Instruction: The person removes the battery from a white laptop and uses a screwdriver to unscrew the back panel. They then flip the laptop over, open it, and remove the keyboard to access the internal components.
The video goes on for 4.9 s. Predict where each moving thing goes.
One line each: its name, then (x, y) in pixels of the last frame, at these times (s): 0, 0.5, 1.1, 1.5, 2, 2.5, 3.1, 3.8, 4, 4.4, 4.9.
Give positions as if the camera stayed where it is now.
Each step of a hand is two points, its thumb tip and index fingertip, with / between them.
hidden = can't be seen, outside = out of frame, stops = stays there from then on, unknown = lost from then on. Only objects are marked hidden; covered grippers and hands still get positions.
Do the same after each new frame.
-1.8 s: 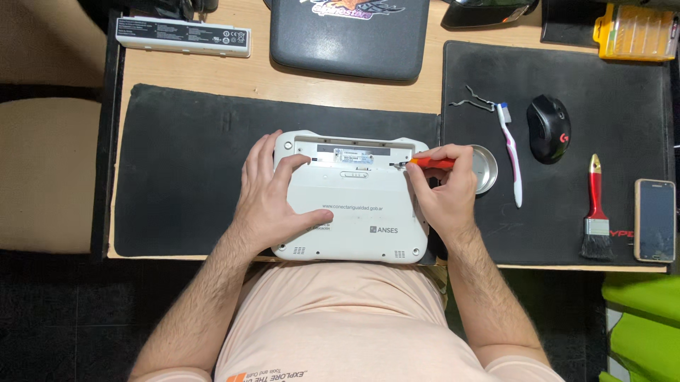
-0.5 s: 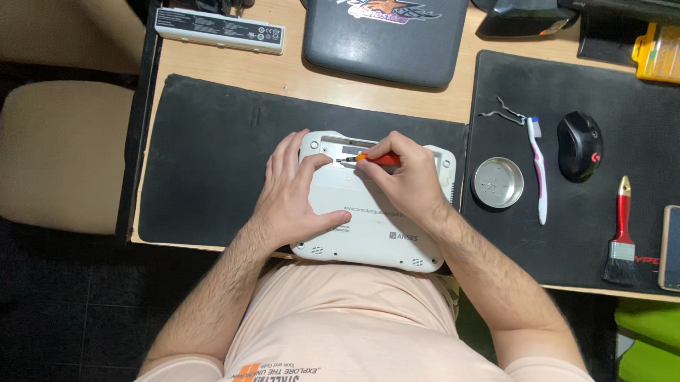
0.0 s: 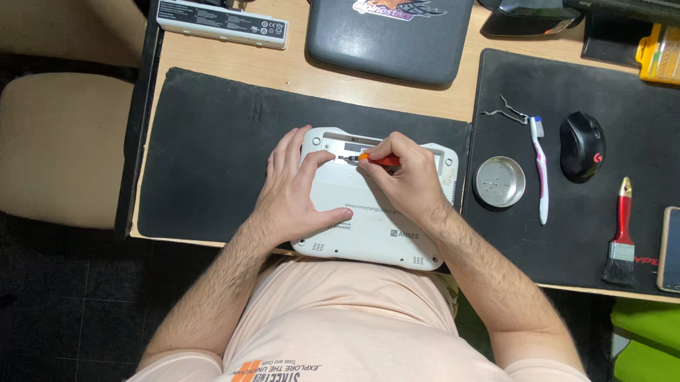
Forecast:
white laptop: (374, 201) (375, 199) (374, 202) (374, 203) (377, 205) (441, 189) (314, 191) (364, 200) (369, 201) stops
orange-handled screwdriver: (373, 158) (371, 158) (436, 204) (486, 230) hidden hidden (509, 248) stops
left hand: (354, 214)/(333, 158) (354, 215)/(333, 159) (345, 194)/(324, 147) (372, 235)/(360, 170) (374, 236)/(358, 174) (406, 236)/(393, 158) (238, 176)/(268, 149) (286, 178)/(294, 156) (292, 180)/(297, 161) (296, 186)/(295, 168) (306, 258)/(295, 194)
right hand: (366, 162)/(373, 158) (367, 161)/(376, 157) (427, 201)/(437, 196) (481, 225)/(487, 217) (474, 244)/(466, 206) (498, 236)/(459, 185) (390, 224)/(397, 182) (452, 234)/(465, 195) (463, 232)/(473, 197) (440, 240)/(465, 201) (444, 264)/(463, 215)

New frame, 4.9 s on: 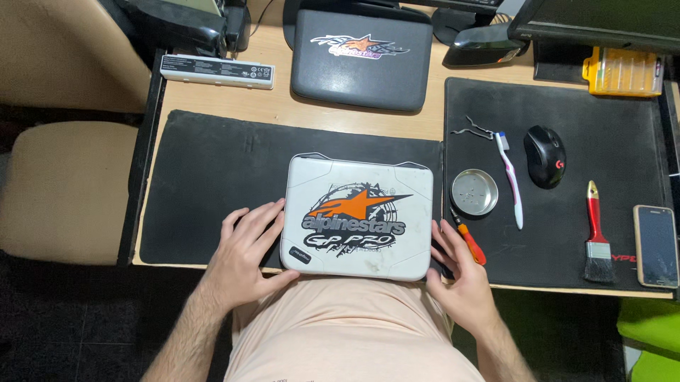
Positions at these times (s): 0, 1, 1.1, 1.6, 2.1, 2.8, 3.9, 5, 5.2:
white laptop: (357, 218) (364, 211) (362, 208) (369, 169) stops
laptop keyboard: hidden hidden (360, 213) (360, 213) (360, 213) (360, 213) (365, 220) (351, 246) (351, 245)
left hand: (300, 273)/(286, 213) (275, 237)/(290, 182) (276, 181)/(287, 168) (296, 99)/(293, 124) (292, 129)/(306, 142) (335, 236)/(316, 183) (322, 225)/(324, 209) (331, 276)/(318, 251) (332, 276)/(320, 251)
right hand: (431, 271)/(443, 223) (411, 279)/(441, 242) (409, 280)/(454, 212) (408, 279)/(440, 217) (415, 276)/(439, 226) (443, 240)/(447, 230) (408, 227)/(404, 214) (366, 224)/(355, 193) (368, 214)/(351, 187)

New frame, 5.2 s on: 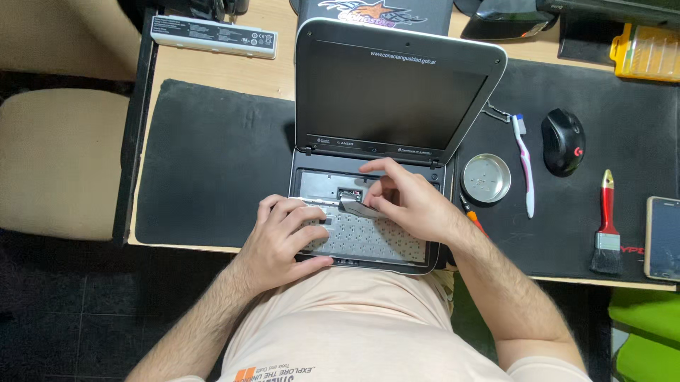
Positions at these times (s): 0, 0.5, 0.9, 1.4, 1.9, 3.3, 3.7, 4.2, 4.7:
orange-handled screwdriver: (472, 218) (472, 218) (472, 218) (477, 237) (451, 209) (380, 162) (370, 166) stops
left hand: (336, 263)/(325, 237) (341, 252)/(356, 202) (354, 259)/(357, 204) (353, 258)/(357, 197) (362, 262)/(354, 201) (360, 259)/(354, 208) stops
right hand: (376, 200)/(359, 171) (382, 219)/(373, 202) (463, 245)/(475, 229) (478, 247)/(478, 229) (449, 214)/(460, 196) (363, 177)/(378, 147) (359, 179)/(369, 154) (354, 179)/(363, 157) (356, 180)/(363, 156)

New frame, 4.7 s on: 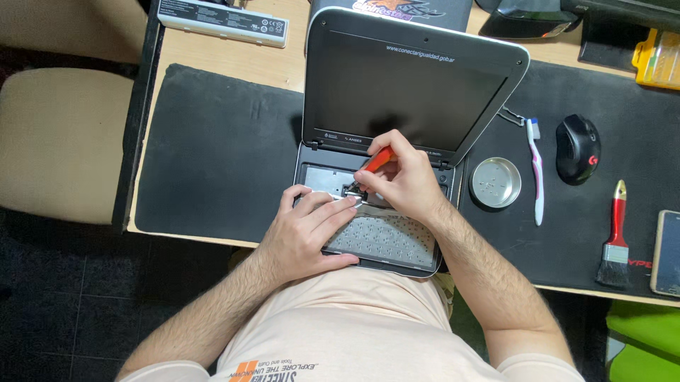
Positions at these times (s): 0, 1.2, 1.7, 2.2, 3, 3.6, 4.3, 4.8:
orange-handled screwdriver: (374, 164) (390, 170) (389, 170) (386, 170) (407, 166) (404, 179) (422, 174) (469, 226)
laptop keyboard: (367, 233) (367, 234) (367, 234) (368, 234) (370, 234) (370, 233) (319, 229) (241, 165)
left hand: (362, 259)/(356, 210) (362, 260)/(357, 210) (363, 260)/(356, 210) (363, 260)/(356, 210) (358, 261)/(357, 220) (357, 261)/(351, 225) (294, 270)/(278, 230) (262, 192)/(214, 166)
right hand: (361, 178)/(370, 154) (375, 178)/(389, 157) (377, 176)/(390, 157) (371, 178)/(382, 156) (392, 170)/(392, 145) (382, 200)/(390, 180) (405, 184)/(408, 173) (463, 227)/(459, 197)

